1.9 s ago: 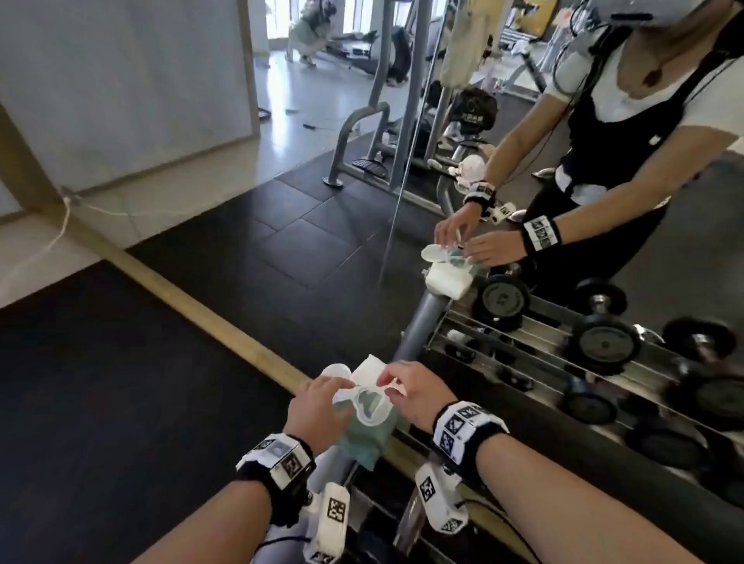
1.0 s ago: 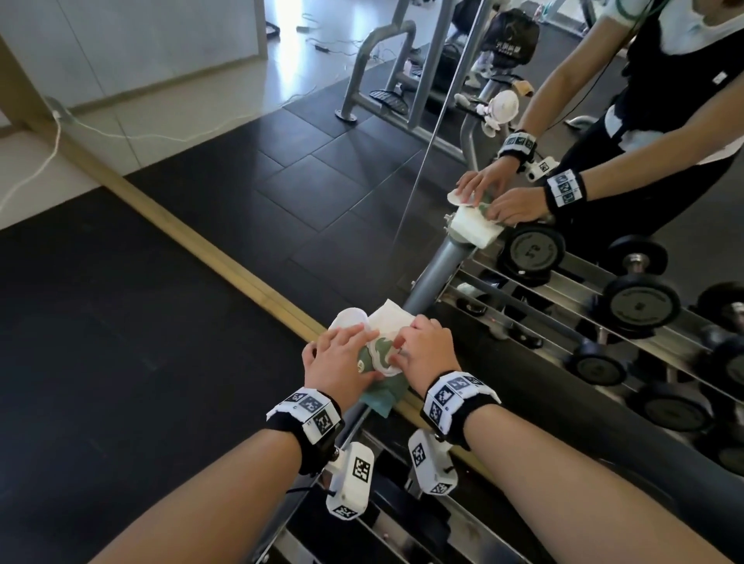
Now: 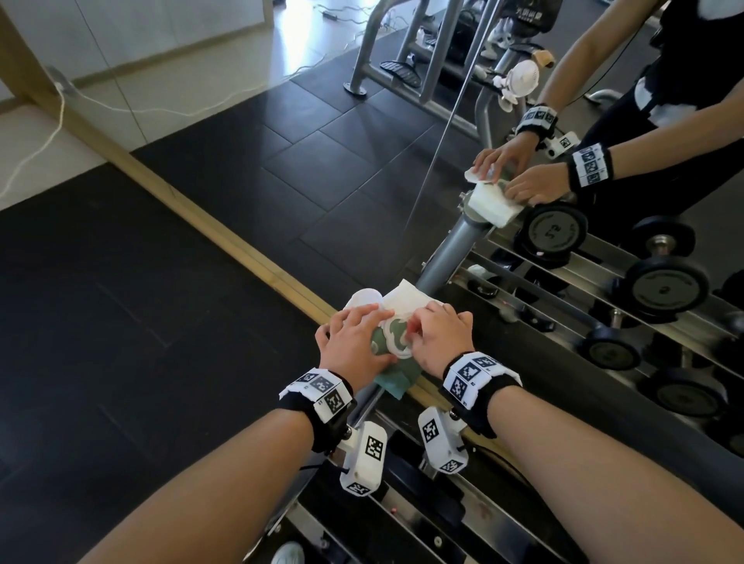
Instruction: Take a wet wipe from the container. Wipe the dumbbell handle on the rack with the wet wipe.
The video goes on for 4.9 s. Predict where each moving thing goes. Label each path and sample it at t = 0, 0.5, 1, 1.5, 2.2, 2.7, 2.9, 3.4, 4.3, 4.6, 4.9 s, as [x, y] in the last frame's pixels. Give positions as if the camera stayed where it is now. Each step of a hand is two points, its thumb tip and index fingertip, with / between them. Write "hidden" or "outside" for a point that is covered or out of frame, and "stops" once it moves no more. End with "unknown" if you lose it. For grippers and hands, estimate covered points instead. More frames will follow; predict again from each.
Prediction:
white wet wipe: hidden [404, 335] [409, 333] [480, 279] [526, 414] [509, 453] [503, 466] [469, 479] [501, 500] [489, 475] [478, 407]
left hand: [399, 354]/[389, 311] [407, 358]/[392, 311] [413, 354]/[393, 313] [414, 352]/[394, 312] [525, 369]/[523, 378] [501, 410]/[496, 386] [482, 437]/[473, 393] [458, 437]/[455, 432] [489, 500]/[492, 492] [448, 480]/[443, 462] [423, 481]/[396, 440]
right hand: [409, 333]/[407, 331] [419, 320]/[417, 325] [416, 334]/[418, 322] [509, 267]/[497, 263] [541, 420]/[565, 373] [521, 504]/[548, 427] [521, 509]/[560, 396] [506, 484]/[512, 497] [506, 518]/[506, 455] [500, 472]/[516, 478] [497, 411]/[474, 392]

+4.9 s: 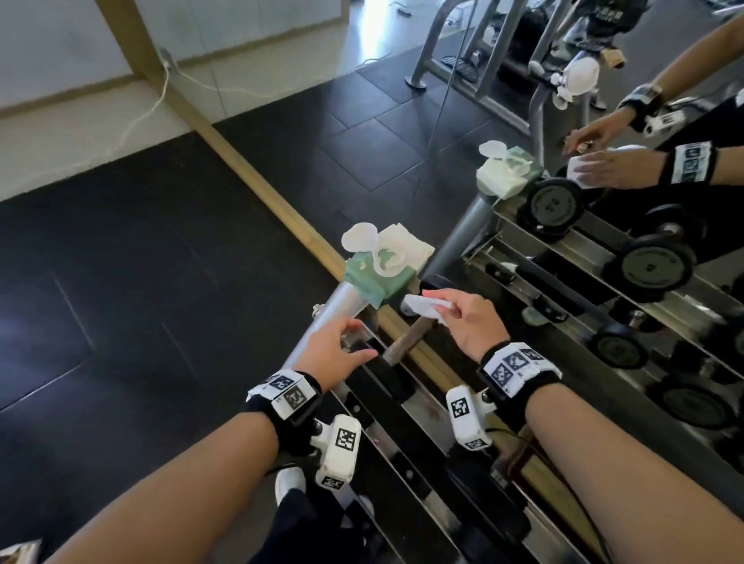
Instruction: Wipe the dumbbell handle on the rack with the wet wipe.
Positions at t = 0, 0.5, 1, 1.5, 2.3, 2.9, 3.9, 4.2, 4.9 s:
white wet wipe: [425, 307] [413, 321] [424, 312] [420, 322] [399, 344] [398, 335] [417, 316] [402, 340] [423, 322]
left hand: [373, 353]/[361, 326] [379, 355]/[367, 338] stops
right hand: [440, 311]/[425, 295] [416, 332]/[403, 329] [435, 333]/[408, 321] [414, 335]/[399, 327] [405, 354]/[385, 345] [415, 341]/[391, 333] [438, 340]/[404, 317] [418, 376]/[387, 345] [442, 357]/[411, 319]

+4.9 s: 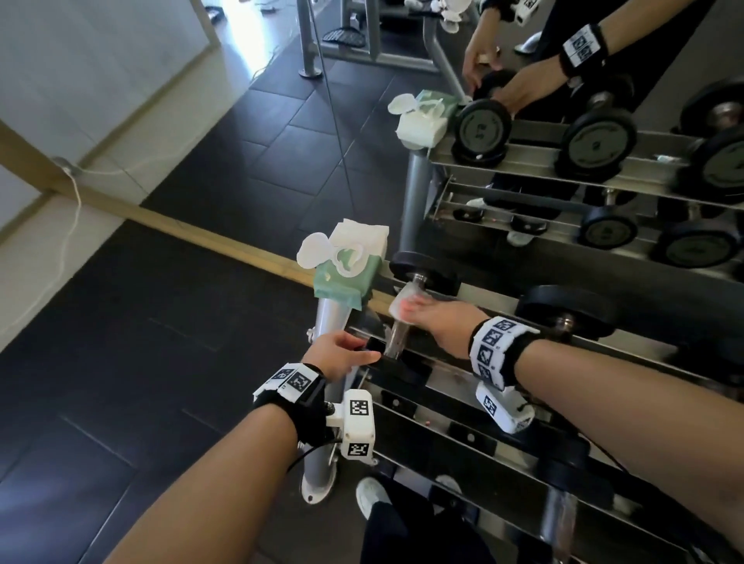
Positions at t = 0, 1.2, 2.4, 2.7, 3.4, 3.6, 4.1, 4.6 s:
white wet wipe: [407, 302] [411, 326] [424, 317] [418, 327] [420, 319] [412, 336] [409, 346] [407, 347]
right hand: [440, 327]/[394, 305] [415, 340]/[399, 322] [427, 314]/[423, 301] [424, 323]/[421, 299] [422, 319]/[417, 292] [419, 334]/[410, 310] [416, 343]/[409, 320] [414, 342]/[404, 322]

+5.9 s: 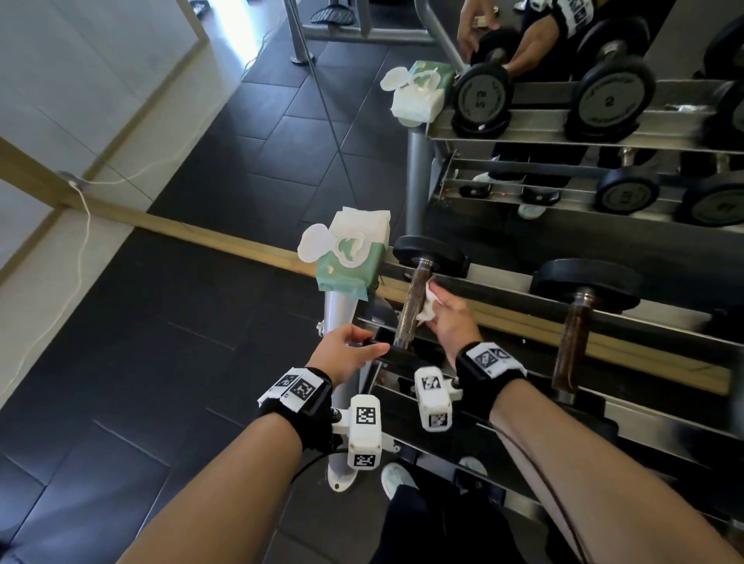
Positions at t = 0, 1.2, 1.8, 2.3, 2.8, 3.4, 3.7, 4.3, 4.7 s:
white wet wipe: [428, 303] [490, 322] [572, 316] [569, 360] [558, 380] [571, 343] [558, 373] [567, 338] [568, 360]
left hand: [385, 343]/[373, 338] [401, 349]/[378, 325] [562, 407]/[519, 373] [569, 410]/[521, 380] [560, 408]/[521, 383] [558, 405]/[511, 377] stops
right hand: [433, 304]/[422, 285] [506, 319]/[480, 311] [601, 320]/[566, 311] [589, 384]/[559, 376] [584, 396]/[548, 389] [581, 348]/[568, 348] [580, 372]/[546, 373] [600, 347]/[551, 347] [624, 371]/[561, 366]

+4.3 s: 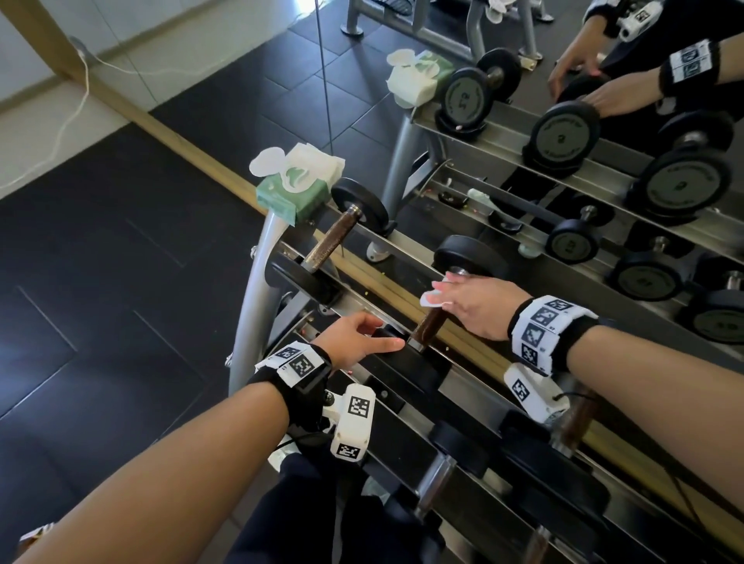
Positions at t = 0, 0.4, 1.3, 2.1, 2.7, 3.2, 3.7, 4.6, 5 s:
white wet wipe: [434, 299] [426, 314] [432, 309] [477, 330] [447, 316] [448, 322] [455, 312] [451, 342] [440, 331]
right hand: [455, 312]/[421, 304] [465, 336]/[418, 317] [457, 335]/[425, 309] [494, 334]/[482, 321] [441, 331]/[439, 313] [458, 308]/[442, 298] [463, 308]/[460, 288] [460, 338]/[446, 326] [435, 336]/[428, 322]

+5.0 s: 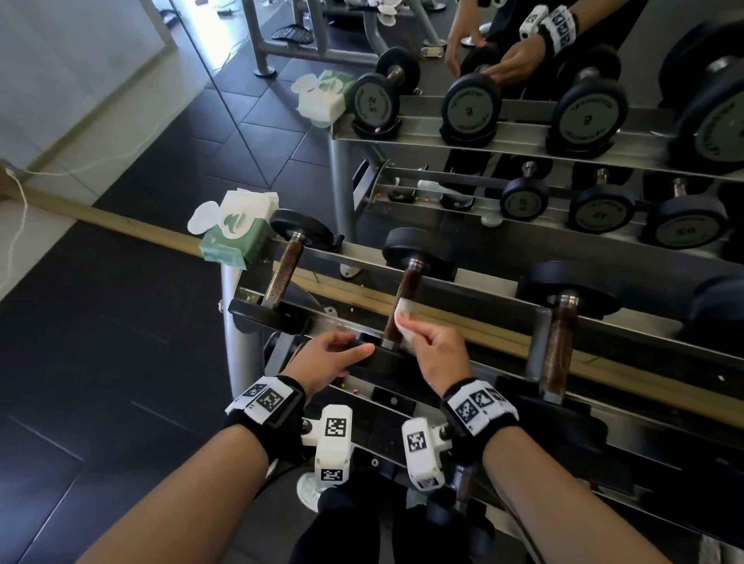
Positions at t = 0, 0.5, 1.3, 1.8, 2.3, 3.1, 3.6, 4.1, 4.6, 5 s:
white wet wipe: [405, 323] [419, 302] [431, 324] [434, 326] [425, 300] [415, 329] [413, 334] [413, 311] [417, 293] [423, 289]
right hand: [402, 330]/[391, 319] [413, 293]/[415, 286] [444, 323]/[449, 319] [436, 320]/[436, 306] [421, 303]/[432, 300] [424, 322]/[418, 313] [413, 329]/[405, 322] [414, 313]/[404, 305] [417, 297]/[405, 283] [433, 285]/[412, 280]

